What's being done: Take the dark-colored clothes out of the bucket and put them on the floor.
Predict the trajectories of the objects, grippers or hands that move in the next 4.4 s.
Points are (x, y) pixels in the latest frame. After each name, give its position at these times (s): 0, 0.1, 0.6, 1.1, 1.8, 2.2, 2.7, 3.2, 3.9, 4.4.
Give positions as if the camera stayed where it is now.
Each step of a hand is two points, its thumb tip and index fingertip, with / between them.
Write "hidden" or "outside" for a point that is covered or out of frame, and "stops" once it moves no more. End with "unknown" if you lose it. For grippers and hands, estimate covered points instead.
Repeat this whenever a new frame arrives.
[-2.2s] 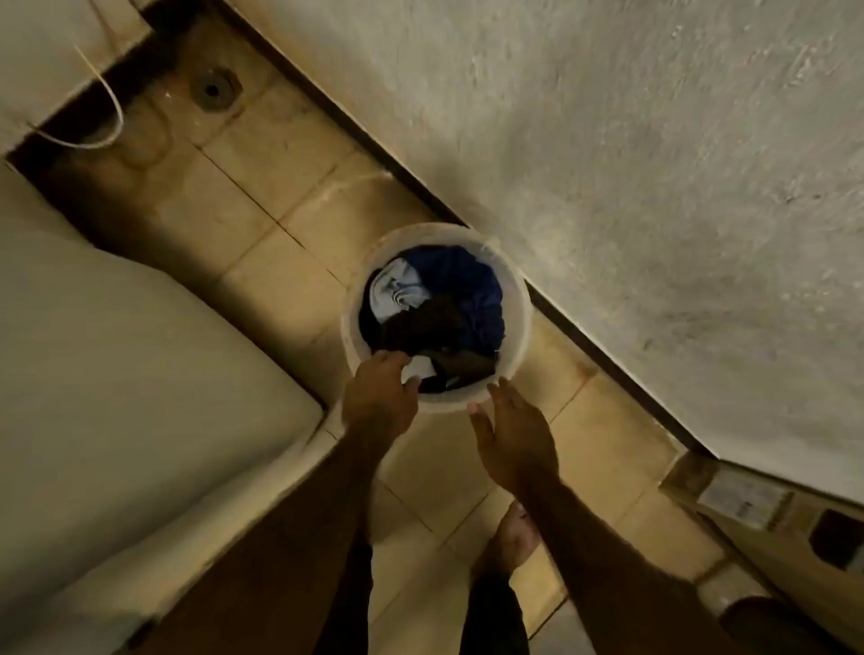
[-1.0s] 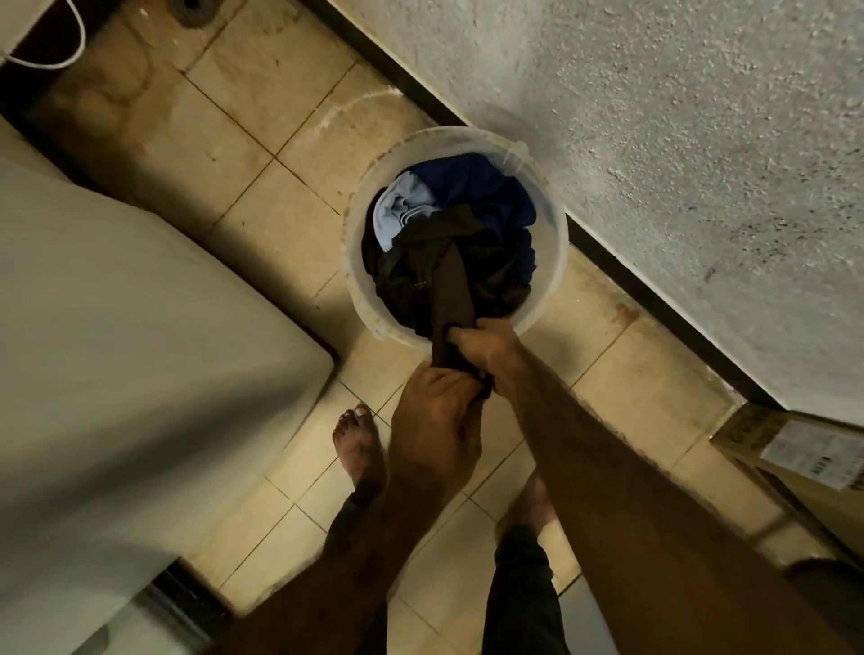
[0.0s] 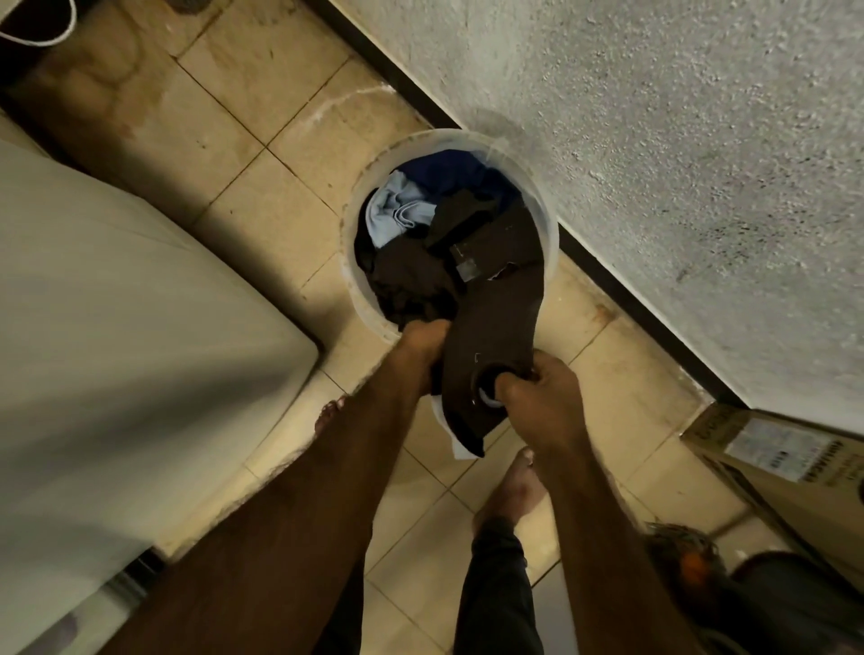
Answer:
dark brown cloth with eyelets: (470, 290) (470, 296) (449, 322) (441, 332) (450, 299) (464, 333) (426, 297) (422, 286) (432, 270) (425, 261)
left hand: (456, 321)/(463, 316) (452, 342)/(444, 340) (448, 354)/(442, 365) (450, 385)/(435, 380) (432, 349)/(452, 357) (472, 310)/(487, 329) (468, 368)/(483, 372) (471, 371)/(476, 351) (450, 296)/(453, 312) (413, 313)/(386, 288)
right hand: (496, 384)/(497, 351) (514, 367)/(526, 329) (516, 347)/(513, 331) (470, 382)/(483, 383) (459, 325)/(455, 312) (469, 364)/(460, 348) (436, 309)/(454, 324) (445, 304)/(443, 310) (444, 335)/(434, 324) (465, 285)/(454, 297)

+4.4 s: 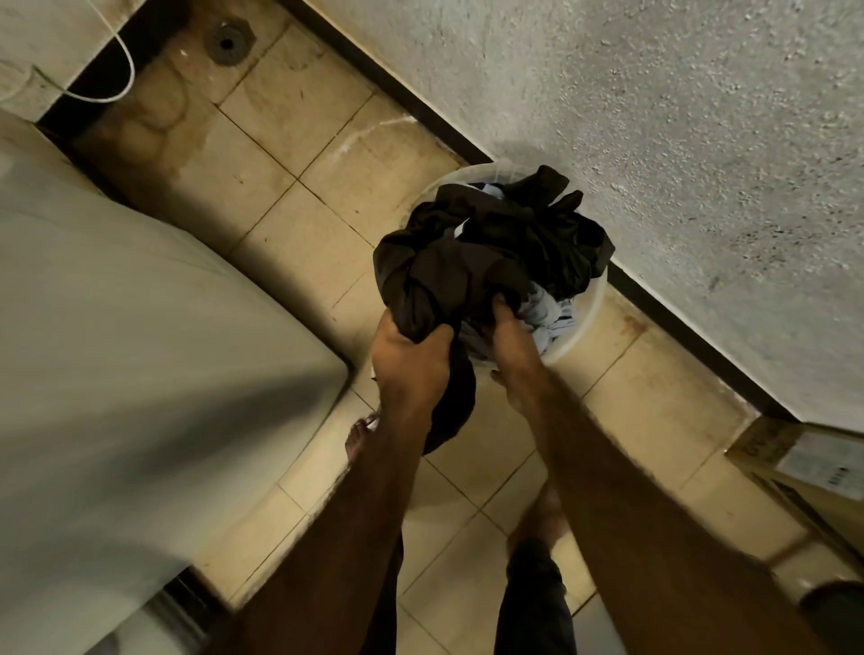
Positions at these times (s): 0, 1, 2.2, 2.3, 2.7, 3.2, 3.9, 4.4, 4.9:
dark brown cloth with eyelets: (452, 277) (487, 325) (436, 327) (440, 320) (460, 355) (454, 361) (468, 402) (473, 371) (488, 396)
left hand: (443, 327)/(415, 304) (448, 341)/(485, 367) (372, 345)/(400, 356) (398, 349)/(414, 360) (456, 387)/(446, 353) (467, 384)/(456, 355) (475, 407)/(482, 398) (488, 303)/(491, 318) (489, 361)/(499, 337)
right hand: (492, 300)/(481, 312) (491, 325)/(510, 298) (396, 394)/(390, 363) (424, 385)/(411, 374) (497, 341)/(508, 318) (469, 358)/(469, 392) (456, 329)/(469, 340) (458, 374)/(455, 367) (475, 291)/(520, 312)

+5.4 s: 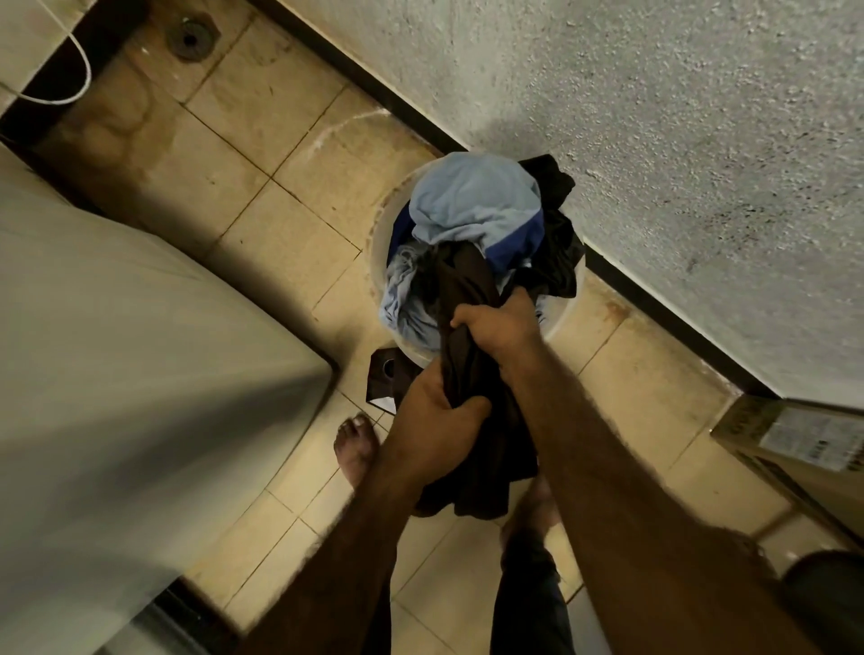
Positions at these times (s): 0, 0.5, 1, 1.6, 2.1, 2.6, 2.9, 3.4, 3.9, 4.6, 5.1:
dark brown cloth with eyelets: (475, 378) (463, 385) (490, 394) (459, 410) (455, 416) (453, 425) (477, 418) (473, 393) (485, 401) (454, 449) (459, 467)
white garment: hidden (490, 281) (490, 281) (479, 296) (476, 254) (426, 294) stops
left hand: (485, 400)/(487, 366) (482, 310)/(494, 336) (428, 381)/(439, 381) (446, 392)/(444, 383) (439, 447)/(423, 434) (512, 483)/(507, 490) (509, 464)/(504, 444) (490, 289)/(496, 295) (499, 314)/(482, 303) (432, 436)/(467, 455) (490, 395)/(465, 367)
right hand: (452, 315)/(503, 293) (505, 332)/(490, 358) (597, 378)/(594, 379) (461, 334)/(469, 317) (514, 221)/(535, 203) (416, 350)/(474, 335) (492, 320)/(504, 302) (494, 326)/(493, 310) (498, 313)/(496, 342) (479, 387)/(482, 369) (475, 451)/(469, 439)

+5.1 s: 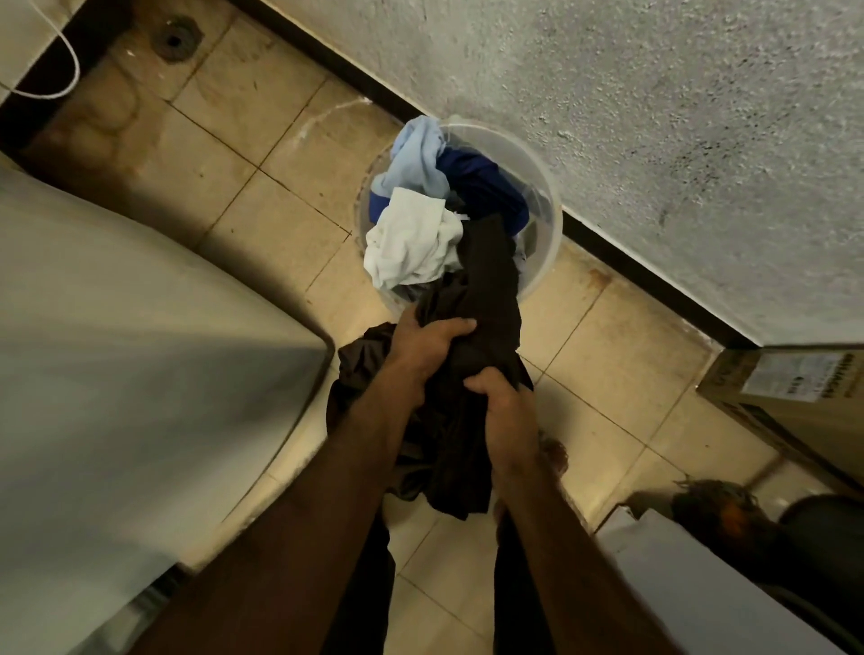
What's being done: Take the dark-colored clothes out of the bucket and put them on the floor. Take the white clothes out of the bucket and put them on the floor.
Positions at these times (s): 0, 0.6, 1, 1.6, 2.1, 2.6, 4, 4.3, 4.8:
dark brown cloth with eyelets: (452, 385) (438, 405) (430, 406) (447, 410) stops
white garment: (410, 240) (410, 240) (410, 240) (423, 236) (458, 249) (474, 319) (642, 317) (612, 310) (612, 310)
gray garment: (416, 290) (416, 290) (416, 290) (416, 290) (416, 290) (416, 290) (416, 290) (467, 272) (475, 268)
left hand: (478, 323)/(454, 306) (437, 356)/(451, 360) (427, 357)/(426, 346) (400, 259)/(378, 250) (467, 282)/(472, 270) (465, 264)/(476, 283) (517, 309)/(518, 323) (469, 303)/(470, 296) (475, 276)/(466, 282)
right hand: (466, 372)/(461, 366) (463, 341)/(454, 349) (441, 368)/(430, 375) (455, 350)/(451, 359) (464, 229)/(472, 231) (483, 322)/(480, 321) (708, 305)/(667, 306) (661, 325)/(641, 339) (564, 348)/(562, 352)

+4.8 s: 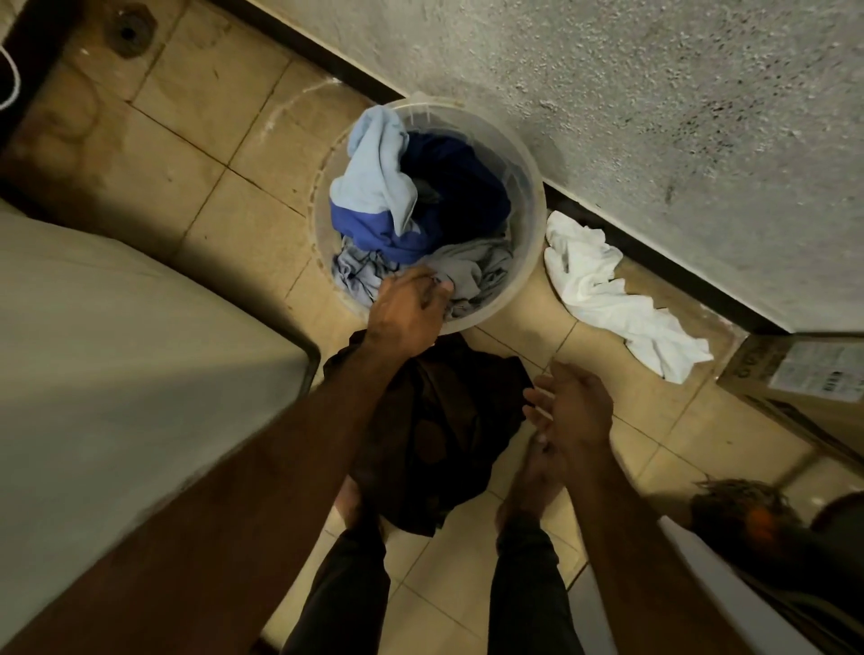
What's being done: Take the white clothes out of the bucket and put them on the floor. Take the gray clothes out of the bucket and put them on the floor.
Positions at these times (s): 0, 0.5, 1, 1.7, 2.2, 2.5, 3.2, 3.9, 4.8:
gray garment: (443, 273) (410, 264) (384, 264) (387, 277) (373, 310) (386, 308) (387, 349) (384, 363) (391, 352)
left hand: (442, 283)/(437, 288) (420, 292)/(435, 286) (376, 308)/(382, 310) (342, 262)/(332, 252) (383, 336)/(400, 349) (405, 380)/(418, 396) (369, 316)/(370, 321) (389, 430)/(395, 445) (405, 407)/(415, 425)
right hand: (548, 362)/(548, 364) (433, 274)/(439, 267) (433, 236)/(443, 226) (427, 298)/(433, 312) (365, 278)/(406, 275) (429, 282)/(429, 295) (388, 368)/(406, 400) (423, 313)/(414, 337) (376, 305)/(417, 296)

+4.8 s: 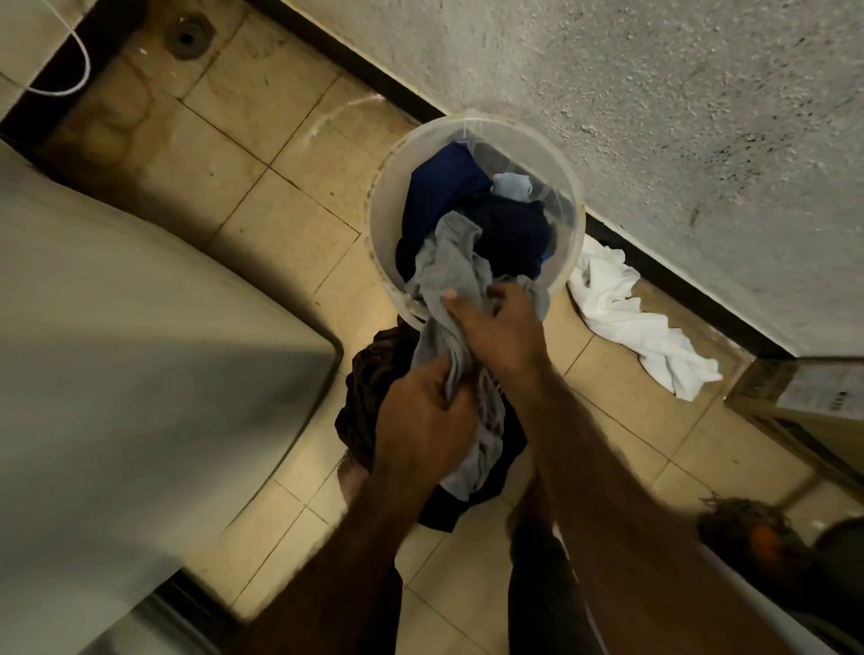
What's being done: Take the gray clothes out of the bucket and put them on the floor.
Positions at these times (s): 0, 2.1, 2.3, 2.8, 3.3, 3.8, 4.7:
gray garment: (456, 331) (465, 393) (472, 387) (473, 393) (474, 386) (470, 394) (468, 387)
left hand: (472, 379)/(478, 397) (479, 353)/(469, 360) (475, 422)/(473, 430) (468, 358)/(468, 392) (480, 311)/(471, 318) (453, 349)/(469, 375) (456, 350)/(463, 353)
right hand: (444, 287)/(474, 285) (491, 392)/(456, 414) (497, 347)/(498, 378) (514, 326)/(508, 334) (486, 402)/(469, 416) (480, 305)/(502, 316) (482, 384)/(460, 398)

